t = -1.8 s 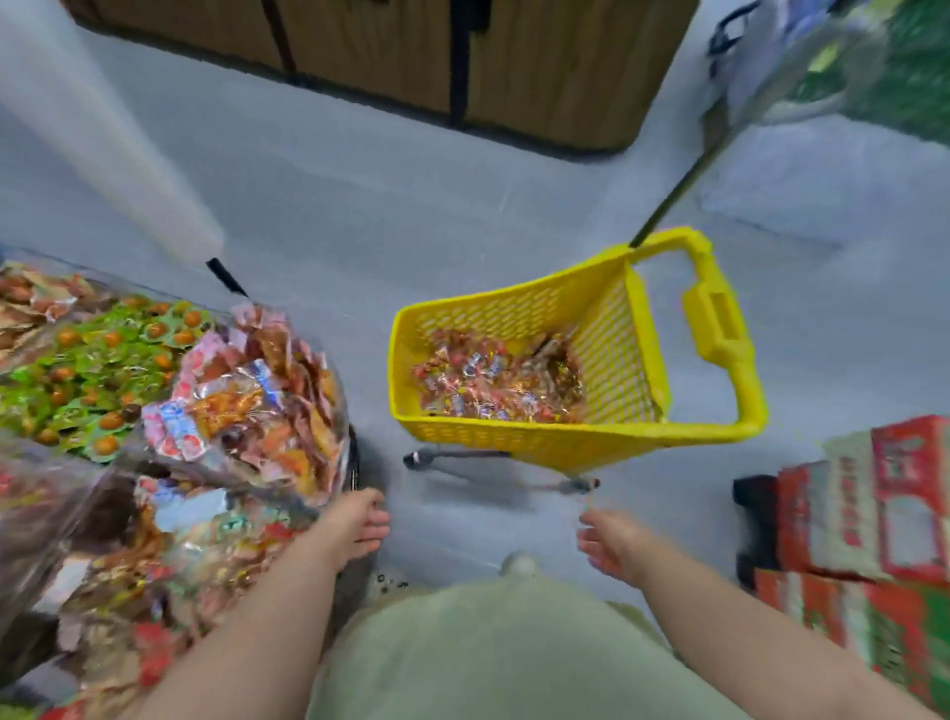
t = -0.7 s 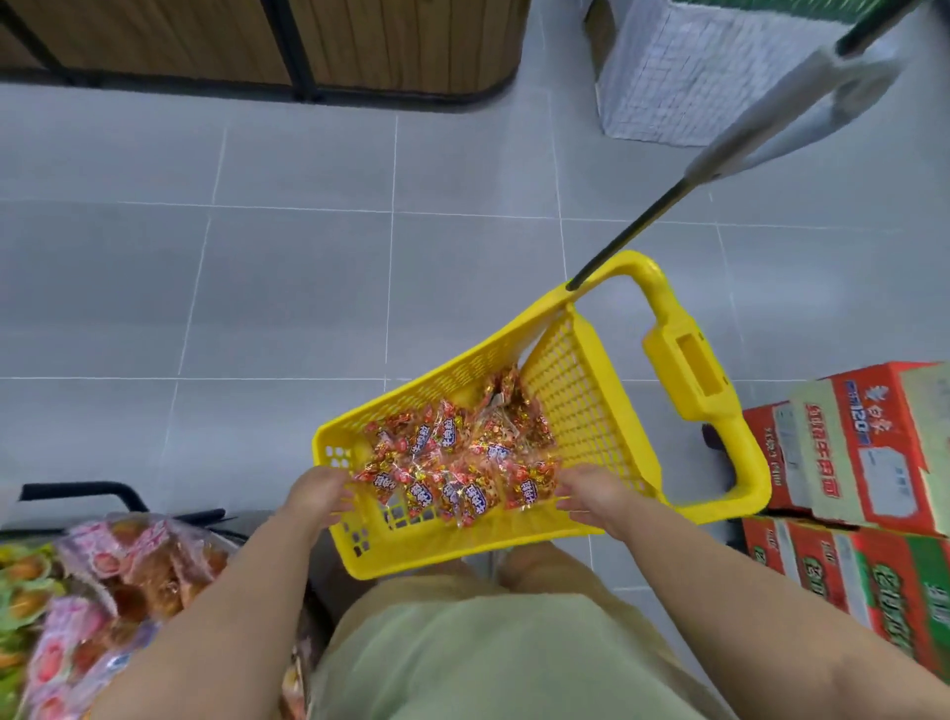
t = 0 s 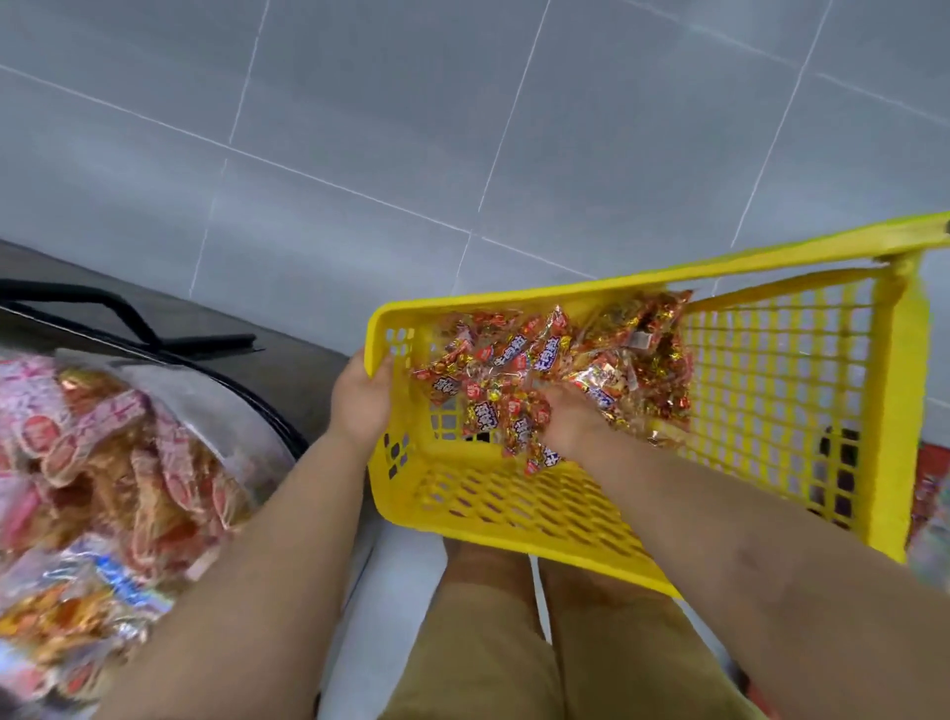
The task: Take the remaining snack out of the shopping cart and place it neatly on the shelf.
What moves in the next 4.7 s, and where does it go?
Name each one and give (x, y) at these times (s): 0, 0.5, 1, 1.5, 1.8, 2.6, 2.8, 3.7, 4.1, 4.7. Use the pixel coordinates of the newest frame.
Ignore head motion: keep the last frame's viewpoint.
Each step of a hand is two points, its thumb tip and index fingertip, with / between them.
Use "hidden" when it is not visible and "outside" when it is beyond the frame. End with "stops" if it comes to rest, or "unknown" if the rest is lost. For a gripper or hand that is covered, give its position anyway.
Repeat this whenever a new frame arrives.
red beef snack packet: (520, 420) (521, 413) (499, 371) (457, 394) (447, 397) (471, 394) (461, 402) (447, 441) (410, 616) outside
red beef snack packet: hidden hidden hidden (517, 403) (509, 405) (505, 397) (497, 407) (480, 443) (450, 605) outside
red beef snack packet: (631, 330) (631, 330) (631, 330) (631, 330) (631, 330) (631, 330) (636, 323) (559, 427) (558, 564) outside
left hand: (389, 349)/(395, 350) (387, 350)/(398, 362) (440, 337)/(415, 315) (465, 393)/(455, 374) (456, 399)/(447, 379) (491, 384)/(460, 355) (483, 383)/(439, 358) (476, 432)/(442, 390) (419, 630)/(378, 554) outside
right hand: (549, 439)/(535, 379) (524, 415)/(530, 399) (547, 346)/(547, 358) (549, 430)/(533, 381) (538, 418)/(537, 409) (548, 355)/(547, 361) (607, 322)/(639, 327) (568, 452)/(573, 407) (572, 605)/(514, 487) outside

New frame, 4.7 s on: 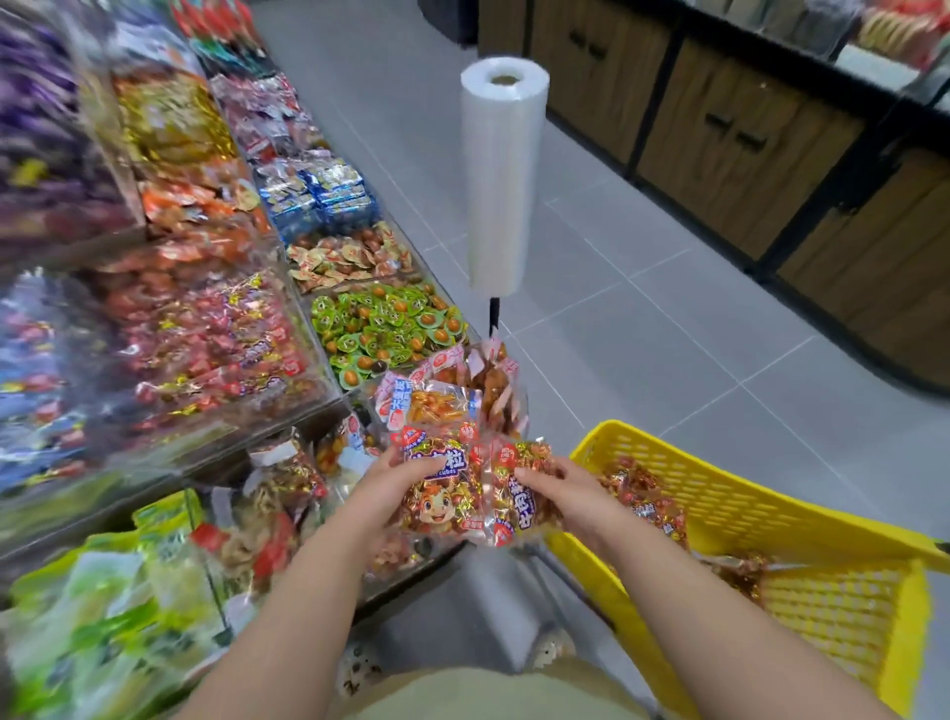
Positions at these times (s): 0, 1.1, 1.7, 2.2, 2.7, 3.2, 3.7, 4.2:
red beef snack packet: (439, 480) outside (7, 347) (6, 348) (31, 336) (10, 339) (27, 340) (40, 343)
red beef snack packet: (459, 484) outside outside outside (16, 324) (61, 289) (117, 291) (105, 278)
red beef snack packet: (520, 491) (141, 303) (127, 280) (121, 280) (82, 260) hidden hidden hidden
left hand: (453, 456)/(411, 434) outside outside outside/(6, 333) (21, 318)/(17, 323) outside outside outside
right hand: (509, 477)/(521, 468) (142, 313)/(202, 294) (142, 284)/(168, 266) (139, 280)/(161, 275) (61, 341)/(93, 319) (117, 298)/(125, 284) (120, 298)/(179, 250) (117, 275)/(160, 255)

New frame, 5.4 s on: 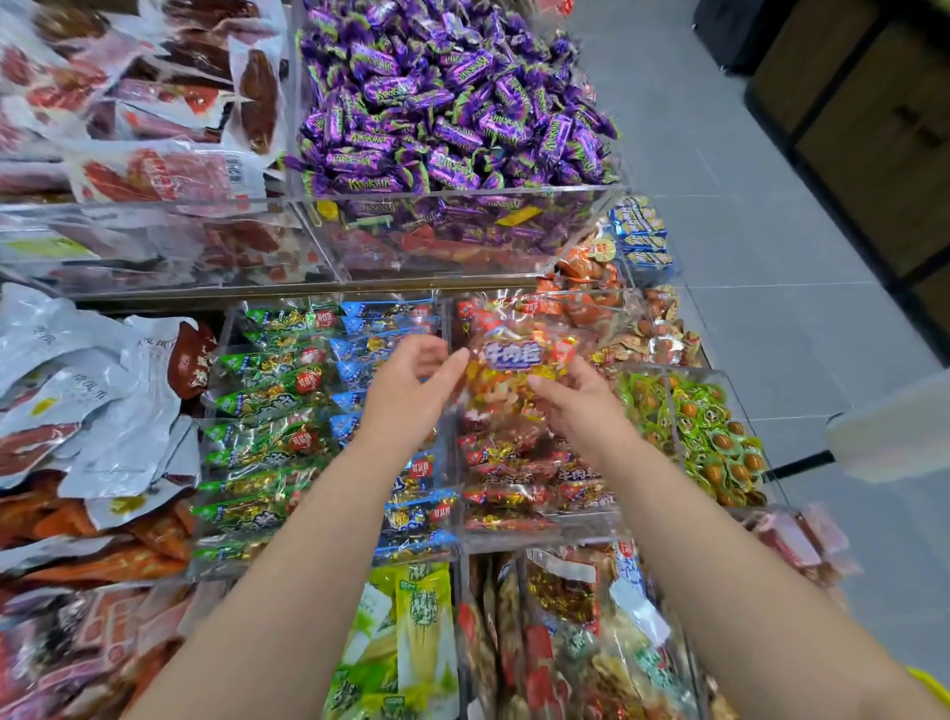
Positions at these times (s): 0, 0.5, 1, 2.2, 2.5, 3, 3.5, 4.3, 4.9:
red beef snack packet: (512, 368) (503, 349) (501, 350) (497, 353) (497, 353) (497, 353) hidden hidden hidden
left hand: (459, 347)/(444, 337) (471, 390)/(415, 316) (469, 393)/(417, 317) (461, 389)/(435, 336) (542, 517)/(558, 523) outside outside outside outside
right hand: (525, 378)/(532, 354) (514, 340)/(540, 301) (504, 357)/(560, 306) (560, 402)/(550, 394) (600, 497)/(591, 495) outside outside outside outside

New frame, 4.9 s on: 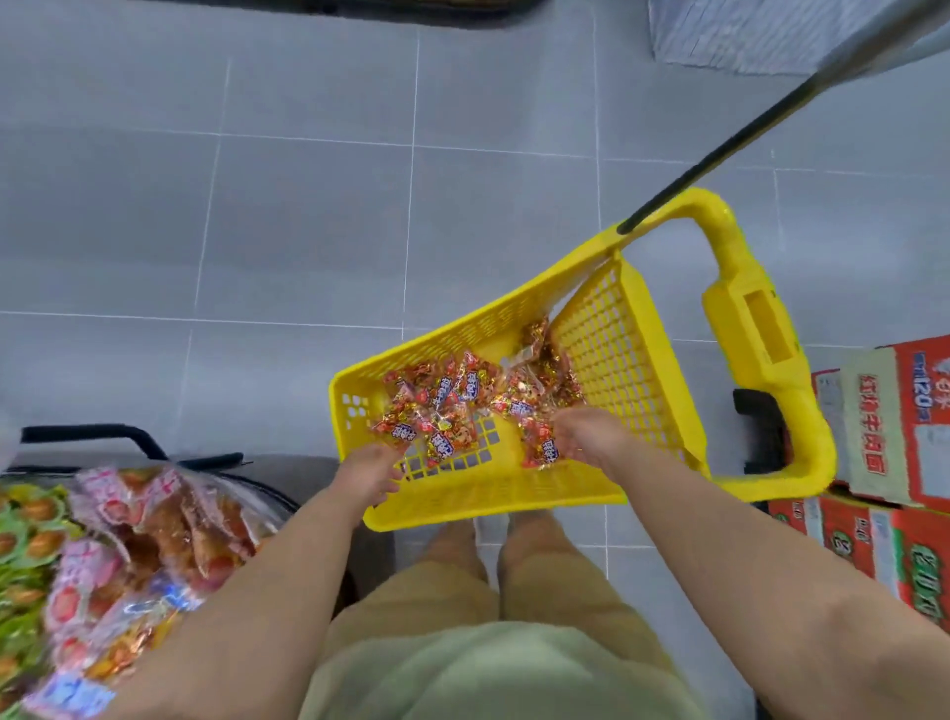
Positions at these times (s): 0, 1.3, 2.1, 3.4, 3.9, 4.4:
red beef snack packet: (447, 435) (434, 445) (452, 425) (422, 462) (393, 506) outside
red beef snack packet: (537, 353) (529, 342) (473, 400) (438, 450) (403, 498) outside
red beef snack packet: (561, 379) (561, 379) (561, 379) (533, 369) (460, 418) outside
left hand: (401, 443)/(397, 457) (436, 437)/(429, 431) (435, 380)/(446, 396) (425, 439)/(408, 436) (389, 504)/(374, 496) outside
right hand: (557, 425)/(551, 432) (514, 354)/(519, 351) (493, 426)/(484, 391) (540, 365)/(547, 359) (480, 430)/(488, 422) outside

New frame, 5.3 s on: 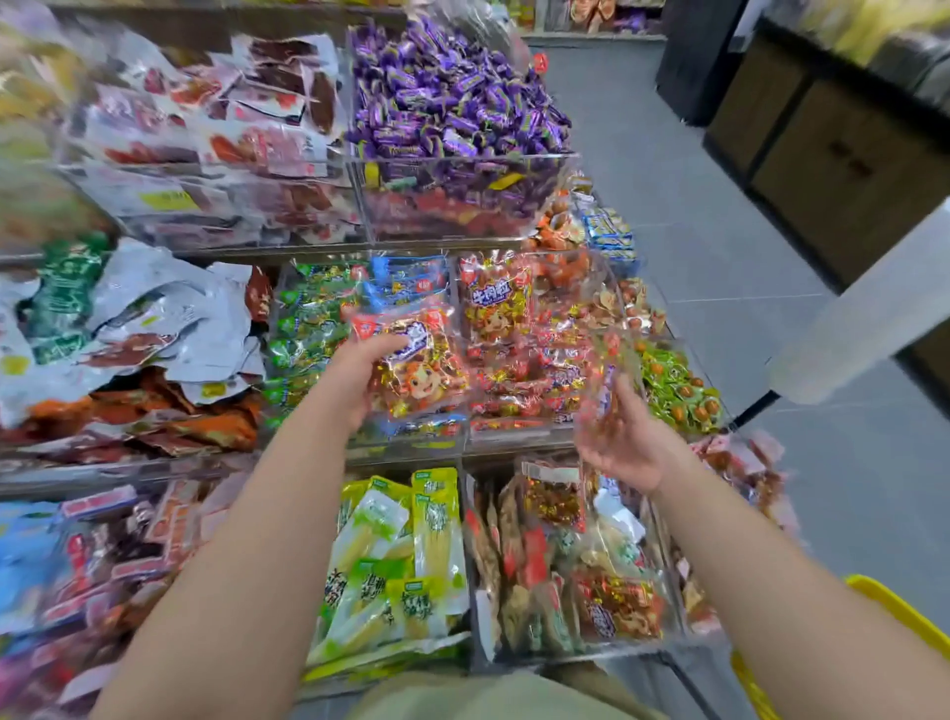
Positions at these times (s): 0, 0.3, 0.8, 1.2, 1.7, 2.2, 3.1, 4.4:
red beef snack packet: (408, 358) (403, 343) (404, 334) (408, 328) (415, 330) (426, 336) (402, 312) (501, 351)
red beef snack packet: (423, 368) (416, 353) (416, 344) (419, 338) (426, 339) (440, 344) (518, 332) (504, 319)
red beef snack packet: (603, 393) (525, 326) (500, 316) (532, 291) (506, 330) (504, 317) (502, 299) hidden
left hand: (410, 345)/(404, 347) (404, 326)/(402, 332) (404, 321)/(408, 326) (407, 313)/(411, 324) (417, 315)/(411, 323) (433, 315)/(410, 322) (406, 287)/(381, 297) (482, 388)/(432, 314)
right hand: (614, 372)/(585, 387) (540, 319)/(552, 322) (496, 327)/(527, 319) (522, 305)/(531, 307) (500, 342)/(538, 295) (485, 327)/(536, 311) (524, 338)/(541, 323) (500, 362)/(532, 344)

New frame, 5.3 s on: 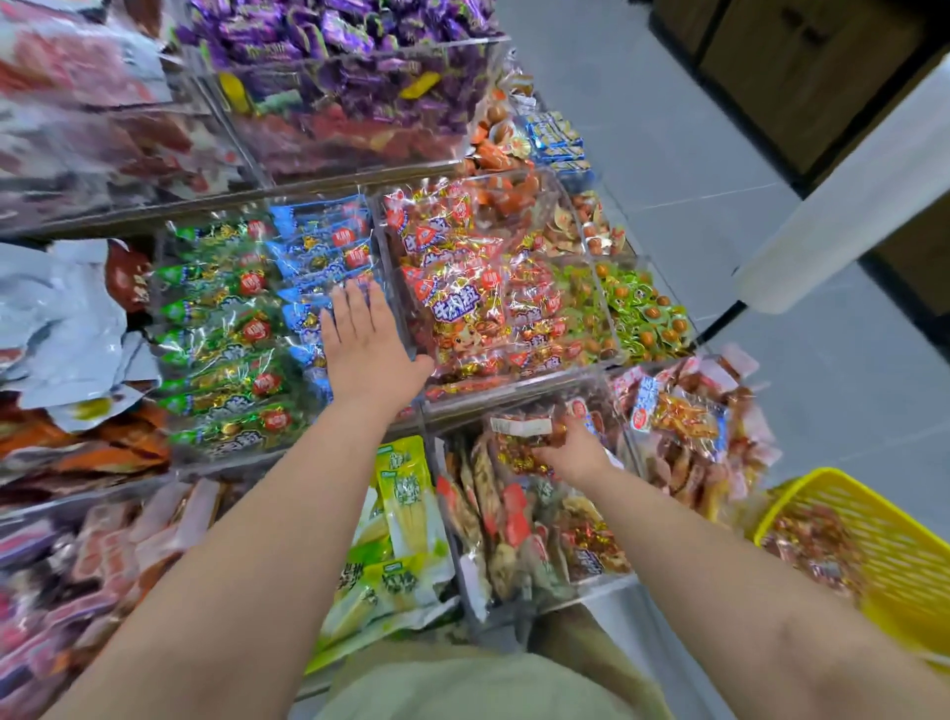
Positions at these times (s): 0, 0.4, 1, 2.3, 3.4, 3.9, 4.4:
red snack packet with barcode: (525, 442) (521, 434) (552, 424) (367, 252) (338, 288) (422, 293) (496, 281)
red beef snack packet: (591, 537) (591, 537) (591, 537) (517, 276) (457, 303) (479, 347) (479, 347)
left hand: (427, 352)/(363, 278) (428, 337)/(372, 275) (538, 444)/(533, 423) (380, 266)/(356, 245) (343, 290)/(319, 271) (406, 300)/(406, 275) (516, 306)/(491, 237)
right hand: (533, 448)/(547, 426) (533, 426)/(538, 426) (600, 420)/(592, 422) (540, 258)/(543, 241) (457, 334)/(488, 286) (491, 307)/(524, 266) (518, 265)/(518, 269)

